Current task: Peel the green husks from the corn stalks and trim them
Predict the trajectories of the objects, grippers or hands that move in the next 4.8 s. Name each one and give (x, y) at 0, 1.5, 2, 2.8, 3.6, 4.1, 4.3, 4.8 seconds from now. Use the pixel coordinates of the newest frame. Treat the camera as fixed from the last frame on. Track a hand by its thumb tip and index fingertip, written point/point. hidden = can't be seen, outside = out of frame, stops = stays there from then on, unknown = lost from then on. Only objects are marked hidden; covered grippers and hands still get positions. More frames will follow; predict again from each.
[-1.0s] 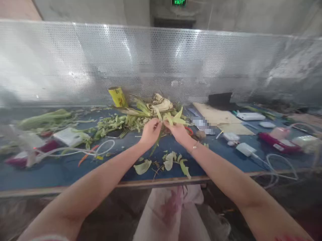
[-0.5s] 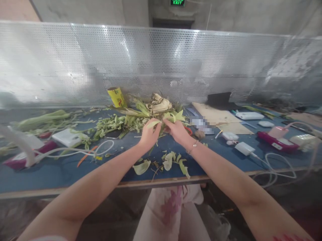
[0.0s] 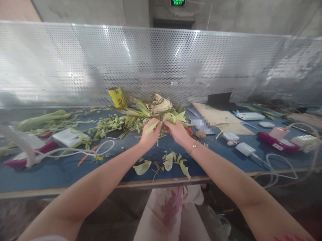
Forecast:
green corn husk bundle: (162, 123) (162, 122) (155, 134) (158, 126) (158, 125) (155, 129) (155, 128) (158, 126)
left hand: (160, 123)/(161, 127) (167, 126)/(168, 130) (164, 134)/(161, 130) unknown
right hand: (163, 121)/(163, 122) (170, 115)/(170, 115) (157, 138)/(156, 141) (161, 124)/(167, 121) (167, 121)/(166, 122) (163, 134)/(155, 132) (164, 131)/(155, 129) (164, 121)/(160, 120)

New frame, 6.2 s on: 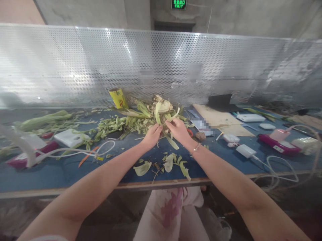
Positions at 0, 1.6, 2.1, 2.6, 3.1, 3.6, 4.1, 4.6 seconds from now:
green corn husk bundle: (163, 129) (155, 124) (155, 125) (155, 125) (156, 128) (158, 130) (164, 131) (164, 127)
left hand: (163, 126)/(160, 132) (153, 121)/(161, 122) (156, 122)/(159, 124) (157, 121)/(158, 124) (160, 123)/(161, 128) (163, 131)/(164, 133) (166, 135)/(169, 138) (165, 132)/(169, 130)
right hand: (166, 122)/(167, 125) (163, 122)/(165, 123) (162, 127)/(164, 127) (161, 133)/(152, 131) (158, 141)/(156, 141) (164, 122)/(164, 121) (166, 120)/(168, 119) (169, 120)/(173, 114)

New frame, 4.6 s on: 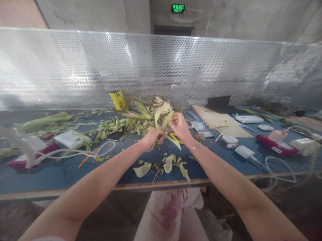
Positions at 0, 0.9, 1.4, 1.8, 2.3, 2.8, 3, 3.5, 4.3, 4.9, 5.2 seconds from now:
green corn husk bundle: (164, 129) (158, 129) (155, 126) (155, 127) (155, 127) (156, 128) (156, 128) (158, 127) (157, 132) (158, 134) (160, 131)
left hand: (164, 133)/(169, 132) (159, 128)/(159, 129) (157, 119)/(160, 123) (157, 118)/(160, 124) (158, 121)/(159, 126) (161, 123)/(158, 127) (162, 123)/(160, 127) (161, 123)/(161, 128) (164, 128)/(160, 128) (166, 129)/(162, 131) (167, 127)/(164, 129)
right hand: (169, 121)/(173, 116) (163, 130)/(160, 131) (164, 131)/(156, 132) (164, 132)/(157, 130) (158, 136)/(156, 132) (157, 137)/(158, 133) (157, 135)/(158, 133) (163, 126)/(163, 130) (159, 134)/(156, 133) (160, 138)/(162, 138) (161, 131)/(165, 135)

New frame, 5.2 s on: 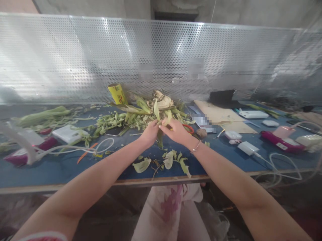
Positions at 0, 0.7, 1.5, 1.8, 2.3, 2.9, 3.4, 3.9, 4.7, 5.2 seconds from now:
left hand: (167, 122)/(164, 125) (165, 120)/(164, 123) (162, 117)/(161, 119) (163, 118)/(161, 119) (166, 122)/(164, 125) (168, 128)/(166, 128) (166, 122)/(164, 126) (165, 121)/(162, 126) (170, 126)/(169, 129) (170, 128)/(166, 132)
right hand: (161, 126)/(165, 130) (165, 119)/(167, 123) (166, 117)/(166, 124) (168, 114)/(168, 115) (167, 117)/(165, 119) (162, 123)/(161, 121) (174, 114)/(169, 113) unknown

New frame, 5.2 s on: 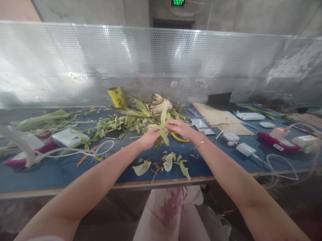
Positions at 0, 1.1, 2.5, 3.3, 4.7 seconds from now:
left hand: (169, 130)/(165, 135) (166, 125)/(163, 138) (169, 133)/(168, 135) (169, 129)/(167, 131) (168, 129)/(166, 132)
right hand: (165, 126)/(162, 128) (164, 122)/(166, 124) (164, 134)/(159, 134) (165, 124)/(161, 126) (165, 126)/(164, 125)

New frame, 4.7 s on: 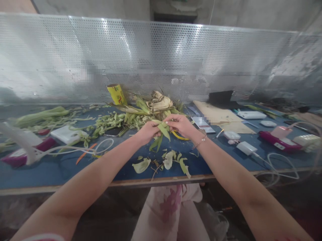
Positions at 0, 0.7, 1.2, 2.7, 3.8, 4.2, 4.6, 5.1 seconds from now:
green corn husk bundle: (163, 129) (163, 131) (166, 128) (164, 124) (164, 126) (164, 125) (164, 124) (165, 122)
left hand: (168, 127)/(166, 130) (168, 129)/(165, 127) (164, 127)/(166, 123) (163, 122)/(159, 124) (163, 122)/(159, 124) (163, 122)/(159, 124) (163, 122)/(160, 123) (162, 126)/(164, 118)
right hand: (165, 124)/(165, 123) (165, 126)/(164, 125) (169, 121)/(165, 120) (168, 116)/(164, 120) (166, 117)/(164, 120) (166, 117)/(166, 121) (169, 114)/(169, 119) (171, 118)/(169, 115)

